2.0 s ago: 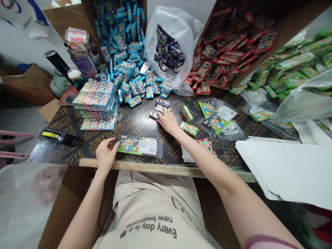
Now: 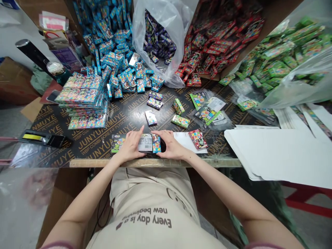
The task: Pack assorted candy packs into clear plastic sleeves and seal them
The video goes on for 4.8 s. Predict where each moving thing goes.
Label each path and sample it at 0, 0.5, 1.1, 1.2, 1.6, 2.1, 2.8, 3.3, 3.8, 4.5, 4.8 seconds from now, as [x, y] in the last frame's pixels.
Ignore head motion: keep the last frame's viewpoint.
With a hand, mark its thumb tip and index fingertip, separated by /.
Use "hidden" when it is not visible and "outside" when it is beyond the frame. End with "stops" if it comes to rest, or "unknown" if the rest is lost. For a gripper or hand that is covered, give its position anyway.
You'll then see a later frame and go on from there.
clear sleeve with printed card: [135, 143] [134, 140] [136, 134] [140, 133] [136, 133] [135, 136] [136, 135] [131, 134] [131, 134] [144, 135] [145, 135]
purple candy pack: [151, 118] [151, 117] [160, 130] [160, 132] hidden hidden hidden hidden hidden hidden hidden
red candy pack: hidden hidden hidden hidden hidden hidden [190, 80] [165, 115] [159, 142] [159, 133] hidden
green candy pack: [181, 122] [181, 122] [181, 122] [181, 122] [181, 122] [173, 120] [167, 121] stops
left hand: [144, 151]/[143, 125] [144, 147]/[140, 121] [148, 141]/[144, 115] [149, 142]/[146, 116] [148, 139]/[143, 115] [147, 141]/[146, 121] [149, 141]/[150, 125] [154, 125]/[153, 122] [156, 135]/[155, 130] [146, 146]/[141, 118] [146, 145]/[142, 119]
right hand: [157, 152]/[152, 132] [155, 126]/[152, 108] [159, 139]/[158, 118] [160, 141]/[157, 120] [156, 134]/[157, 118] [173, 122]/[177, 110] [188, 82]/[192, 79] [163, 122]/[165, 102] [161, 150]/[159, 127] [160, 145]/[167, 119] [166, 130]/[170, 113]

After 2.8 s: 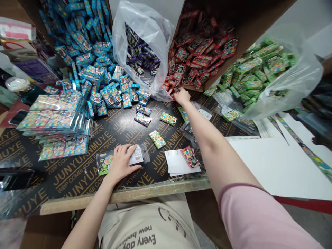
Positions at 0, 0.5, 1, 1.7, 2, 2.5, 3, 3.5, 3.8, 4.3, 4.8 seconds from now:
clear sleeve with printed card: [123, 159] [118, 161] [118, 161] [131, 167] [131, 168] [121, 192] [121, 192] [121, 192] [121, 192] [126, 170] [133, 173]
red candy pack: [175, 92] [153, 142] [148, 175] [148, 161] hidden hidden hidden hidden hidden hidden hidden
green candy pack: [157, 139] [157, 139] [157, 139] [157, 139] [158, 140] [146, 149] [145, 170] [154, 151] [150, 164] [155, 149] [147, 144]
left hand: [139, 164]/[138, 146] [141, 155]/[141, 148] [144, 167]/[143, 156] [135, 174]/[127, 144] [136, 172]/[128, 144] [141, 166]/[130, 144] [143, 167]/[136, 146] [143, 171]/[138, 152] [152, 174]/[147, 160] [135, 177]/[130, 148] [139, 170]/[125, 139]
right hand: [174, 94]/[178, 91] [151, 150]/[152, 128] [152, 185]/[147, 161] [150, 177]/[156, 143] [156, 157]/[159, 136] [152, 161]/[156, 141] [150, 188]/[143, 161] [157, 173]/[161, 142] [147, 188]/[156, 150] [155, 164]/[156, 145] [149, 167]/[146, 136]

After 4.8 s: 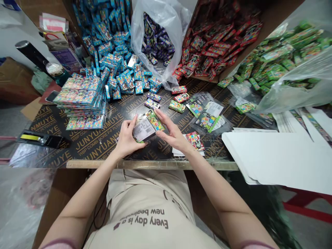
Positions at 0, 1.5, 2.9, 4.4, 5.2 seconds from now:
clear sleeve with printed card: [143, 129] [166, 145] [159, 146] [131, 140] [153, 146]
left hand: [147, 143]/[137, 114] [155, 130]/[151, 125] [152, 131]/[153, 135] [139, 151]/[149, 139] [148, 132]/[147, 127]
right hand: [156, 132]/[155, 109] [164, 126]/[164, 123] [177, 127]/[179, 127] [181, 134]/[183, 137] [165, 125]/[173, 122]

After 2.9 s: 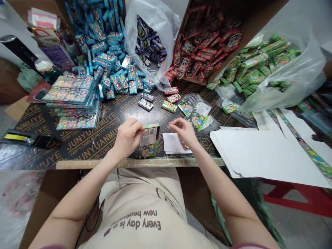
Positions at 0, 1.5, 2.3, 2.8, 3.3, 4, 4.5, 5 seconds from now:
clear sleeve with printed card: [149, 140] [124, 138] [143, 140] [140, 141] [138, 142] [130, 146] [130, 141] [71, 123]
left hand: [144, 128]/[145, 132] [132, 149]/[142, 137] [141, 129]/[139, 125] [142, 131]/[146, 128] [138, 134]/[142, 131] [141, 133]/[135, 134] [131, 140]/[131, 134] [89, 130]/[89, 121]
right hand: [168, 125]/[171, 125] [173, 133]/[174, 135] [156, 122]/[164, 119] [149, 127]/[159, 122] [156, 123]/[158, 119] [132, 130]/[140, 129] [145, 118]/[145, 114] [182, 116]/[197, 107]

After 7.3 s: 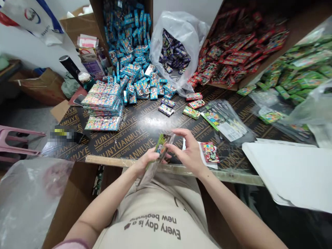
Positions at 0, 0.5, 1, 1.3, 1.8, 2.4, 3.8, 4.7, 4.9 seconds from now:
clear sleeve with printed card: [156, 158] [156, 163] [162, 155] [157, 142] [166, 136] [172, 145] [171, 150] [140, 148] [140, 148]
left hand: [156, 150]/[168, 146] [163, 155]/[169, 151] [161, 146]/[156, 154] [154, 135]/[152, 145] [164, 139]/[164, 134] [161, 123]/[167, 129] [167, 142]/[169, 144] [126, 151]/[124, 146] [126, 152]/[125, 147]
right hand: [168, 142]/[172, 133] [163, 158]/[159, 133] [164, 141]/[164, 140] [162, 156]/[160, 150] [171, 143]/[170, 134] [186, 127]/[179, 128] [183, 147]/[182, 137] [160, 92]/[168, 82] [163, 96]/[167, 84]

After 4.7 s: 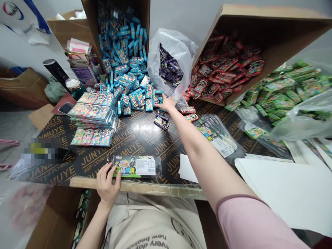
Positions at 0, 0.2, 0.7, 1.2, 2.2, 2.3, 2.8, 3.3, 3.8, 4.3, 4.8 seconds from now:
clear sleeve with printed card: [135, 167] [135, 166] [136, 168] [137, 169] [137, 167] [137, 167] [143, 169] [145, 165] [140, 171] [140, 171] [135, 163]
purple candy pack: [163, 116] [163, 116] [163, 116] [163, 116] [163, 116] [163, 116] [163, 116] [172, 132] [159, 145] [157, 169] [164, 157]
blue candy pack: hidden hidden [154, 125] [153, 144] [174, 163] [171, 163] [164, 169] hidden hidden hidden hidden
blue candy pack: hidden hidden [163, 119] [155, 125] stops
left hand: [118, 171]/[116, 165] [118, 172]/[118, 166] [122, 164]/[120, 156] [152, 163]/[150, 149] [146, 178]/[151, 155] [144, 179]/[151, 155] [148, 177]/[154, 150] [150, 174]/[151, 146] [154, 151]/[153, 146] [161, 165]/[164, 159] [144, 173]/[147, 149]
right hand: [155, 104]/[163, 94] [158, 108]/[161, 96] [169, 123]/[166, 117] [160, 151]/[155, 140] [169, 174]/[175, 155] [168, 173]/[173, 155] [163, 184]/[162, 157] [173, 146]/[173, 133] [168, 160]/[162, 149] [162, 180]/[156, 157] [164, 169]/[166, 148]

